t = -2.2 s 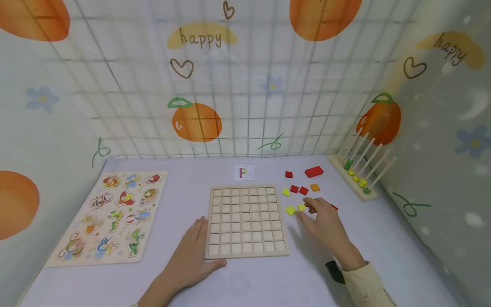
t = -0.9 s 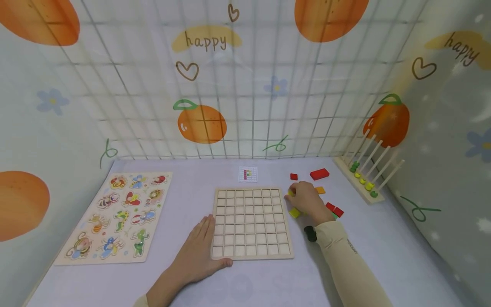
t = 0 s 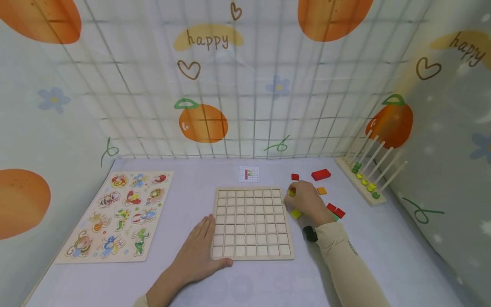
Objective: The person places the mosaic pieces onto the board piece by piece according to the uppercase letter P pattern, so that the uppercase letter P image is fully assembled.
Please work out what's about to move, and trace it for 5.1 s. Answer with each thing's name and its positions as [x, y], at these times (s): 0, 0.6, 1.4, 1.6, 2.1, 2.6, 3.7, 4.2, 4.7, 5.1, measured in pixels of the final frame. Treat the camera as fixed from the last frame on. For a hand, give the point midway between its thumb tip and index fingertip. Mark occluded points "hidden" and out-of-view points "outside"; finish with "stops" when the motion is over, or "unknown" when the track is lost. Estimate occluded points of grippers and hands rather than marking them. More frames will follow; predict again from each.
yellow square mosaic tile: [292, 193] [282, 195] [263, 195] [261, 197] [258, 199] stops
right hand: [287, 194] [276, 195] [257, 197] [255, 198] [253, 201] [254, 203] [254, 204] [261, 193] [293, 188] [318, 189]

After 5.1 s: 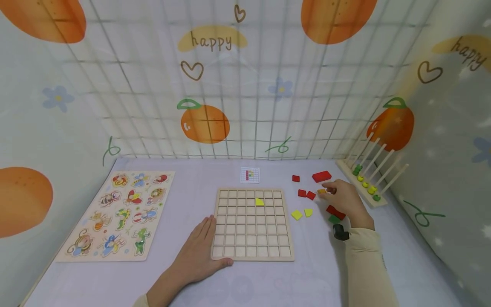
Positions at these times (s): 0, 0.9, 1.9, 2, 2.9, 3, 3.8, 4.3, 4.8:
orange square mosaic tile: [322, 192] [322, 193] [324, 195] [324, 194] [318, 188] [316, 188] [298, 186] [282, 188] [268, 192]
right hand: [318, 190] [319, 192] [321, 196] [321, 196] [315, 190] [314, 190] [296, 189] [280, 191] [265, 195]

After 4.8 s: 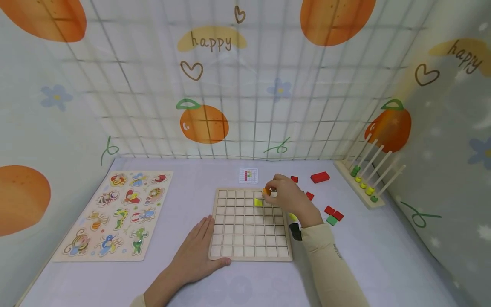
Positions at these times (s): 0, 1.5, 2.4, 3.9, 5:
orange square mosaic tile: [266, 192] [249, 196] [250, 200] stops
right hand: [264, 195] [244, 202] [245, 203] [244, 204] [279, 191]

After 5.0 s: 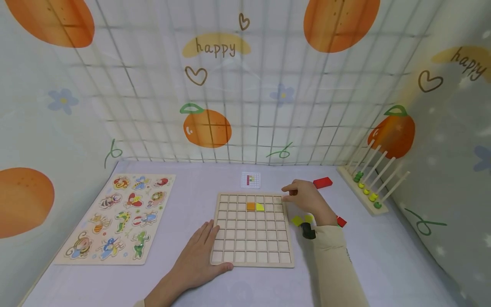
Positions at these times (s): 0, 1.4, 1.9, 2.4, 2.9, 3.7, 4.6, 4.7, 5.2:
red square mosaic tile: hidden [311, 201] [311, 201] [310, 197] [304, 195] [291, 195] [272, 197] [269, 197] [260, 199]
right hand: [281, 195] [311, 203] [312, 204] [309, 199] [304, 199] [292, 198] [272, 200] [270, 200] [260, 203]

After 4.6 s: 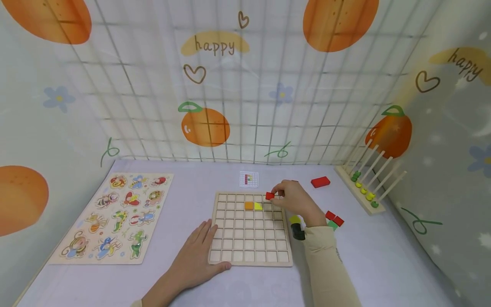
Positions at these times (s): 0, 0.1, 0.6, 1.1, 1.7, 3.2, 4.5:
red square mosaic tile: [270, 196] [267, 196] [258, 198] [250, 201] [240, 203] stops
right hand: [271, 199] [269, 200] [258, 202] [249, 204] [240, 205] [238, 206] [237, 203]

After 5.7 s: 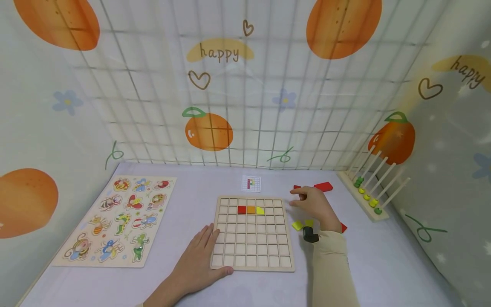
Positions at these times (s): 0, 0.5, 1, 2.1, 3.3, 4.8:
red square mosaic tile: [303, 204] [303, 204] [303, 203] [302, 203] [287, 198] [250, 206]
right hand: [289, 199] [304, 204] [303, 205] [302, 206] [288, 201] [251, 209]

